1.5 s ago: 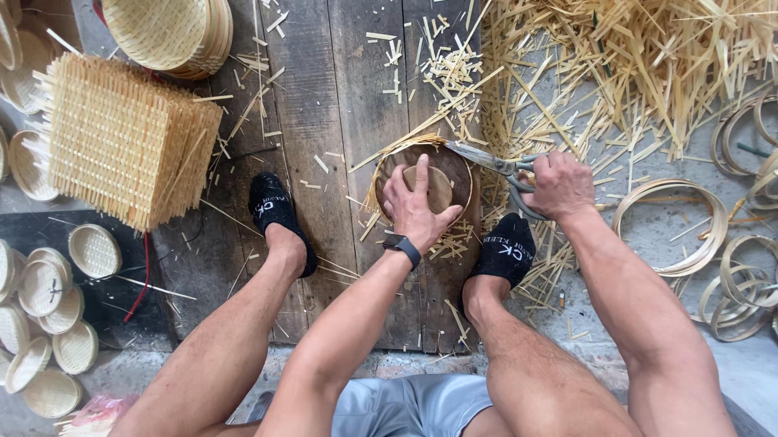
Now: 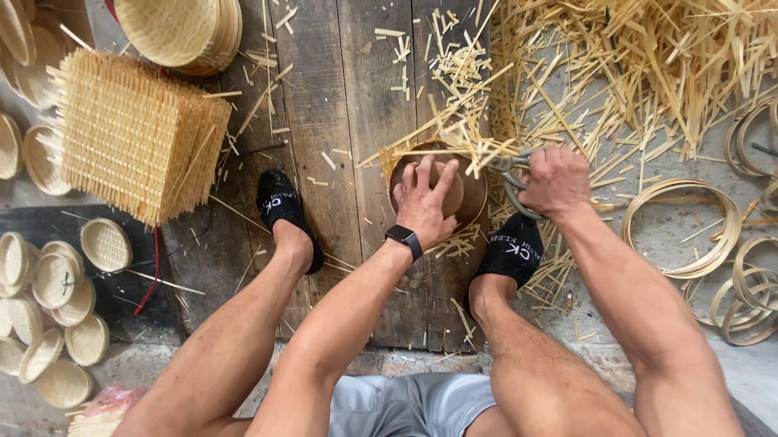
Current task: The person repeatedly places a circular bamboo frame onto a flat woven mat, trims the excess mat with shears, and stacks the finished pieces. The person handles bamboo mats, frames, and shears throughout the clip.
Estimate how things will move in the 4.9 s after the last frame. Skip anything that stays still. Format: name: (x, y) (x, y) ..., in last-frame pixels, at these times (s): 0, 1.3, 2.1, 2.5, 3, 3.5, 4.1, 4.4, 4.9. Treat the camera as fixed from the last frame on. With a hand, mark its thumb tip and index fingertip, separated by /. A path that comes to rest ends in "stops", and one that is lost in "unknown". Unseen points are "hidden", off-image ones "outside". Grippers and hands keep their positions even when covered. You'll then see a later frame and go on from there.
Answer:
large metal shears: (501, 164) (500, 163) (577, 135) stops
round dark wooden mold with knob: (439, 189) (435, 186) (438, 196) (440, 210) (444, 210) (446, 211) (446, 191) (444, 188) (458, 179)
round woven bamboo tray: (436, 189) (435, 187) (438, 197) (440, 208) (444, 210) (446, 211) (446, 192) (444, 190) (454, 167)
left hand: (448, 222)/(454, 163) (447, 221)/(466, 173) (460, 228)/(453, 168) (446, 158)/(437, 159) (442, 153)/(438, 151) (409, 194)/(405, 192) (428, 222)/(428, 218) (422, 217)/(423, 210) (433, 192)/(432, 169)
right hand: (524, 176)/(542, 167) (519, 173)/(541, 166) (558, 168)/(604, 159) (484, 201)/(490, 199) (500, 186)/(500, 190) (491, 207)/(492, 203) (484, 209)/(485, 213) (482, 201)/(490, 198) (457, 199)/(469, 179)

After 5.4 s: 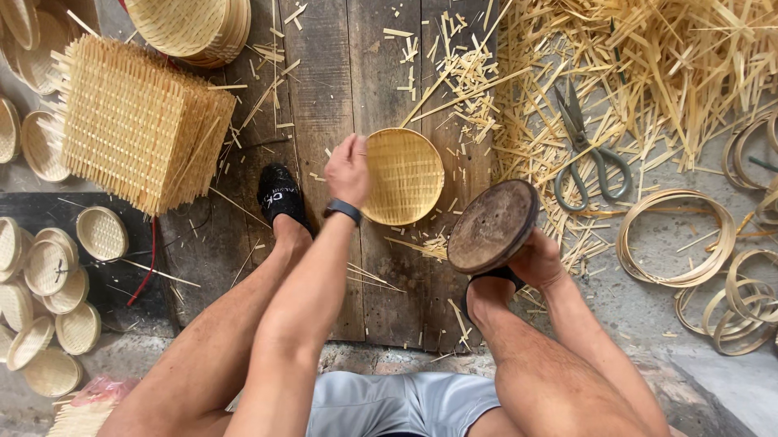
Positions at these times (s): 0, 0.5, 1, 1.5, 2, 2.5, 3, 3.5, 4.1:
round dark wooden mold with knob: (492, 227) (493, 219) (502, 219) (505, 218) (455, 172) (452, 172) (431, 173) (431, 171) (427, 178)
round woven bamboo tray: (397, 176) (390, 110) outside outside outside stops
square woven bamboo mat: (122, 125) (122, 125) (122, 125) (122, 125) (114, 104) (115, 101) (129, 112) (132, 114) (279, 60)
left hand: (365, 140)/(358, 135) (385, 164)/(392, 154) (210, 24)/(214, 14) (222, 32)/(221, 13) (195, 138)/(130, 103) (167, 144)/(151, 142) (212, 187)/(157, 152) (200, 191)/(169, 163) (266, 156)/(293, 127)
right hand: (525, 230)/(496, 222) (525, 223)/(500, 211) (546, 221)/(516, 207) (547, 217)/(519, 207) (482, 189)/(478, 166) (493, 193)/(485, 197) (477, 201)/(467, 203) (479, 199)/(469, 200) (508, 184)/(485, 183)

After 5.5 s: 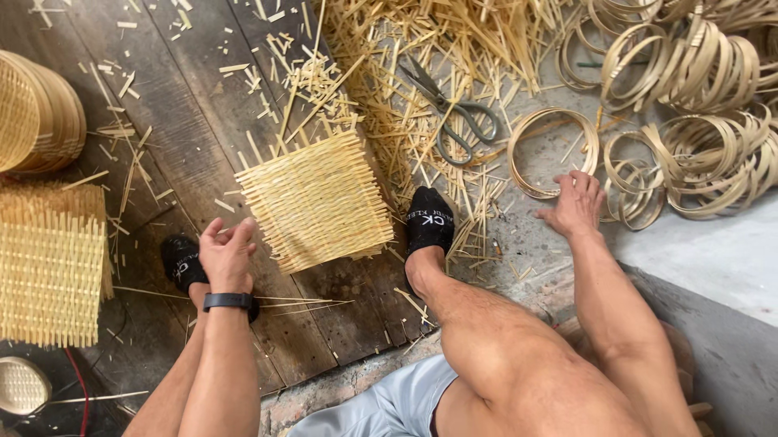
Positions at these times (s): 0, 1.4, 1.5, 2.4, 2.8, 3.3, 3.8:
thin bamboo hoop: (553, 153) (598, 103) (633, 92) (420, 207) (374, 275) (345, 240) (320, 190)
left hand: (250, 223)/(221, 218) (237, 191)/(195, 181) (249, 188)/(212, 176) (350, 154)/(381, 126) (262, 121)/(343, 186) (243, 147)/(284, 175) (231, 136)/(249, 163)
right hand: (534, 212)/(556, 178) (600, 128)/(597, 130) (676, 106)/(661, 110) (413, 201)/(416, 146) (322, 207)/(325, 191) (306, 153)/(314, 138) (367, 89)/(390, 129)

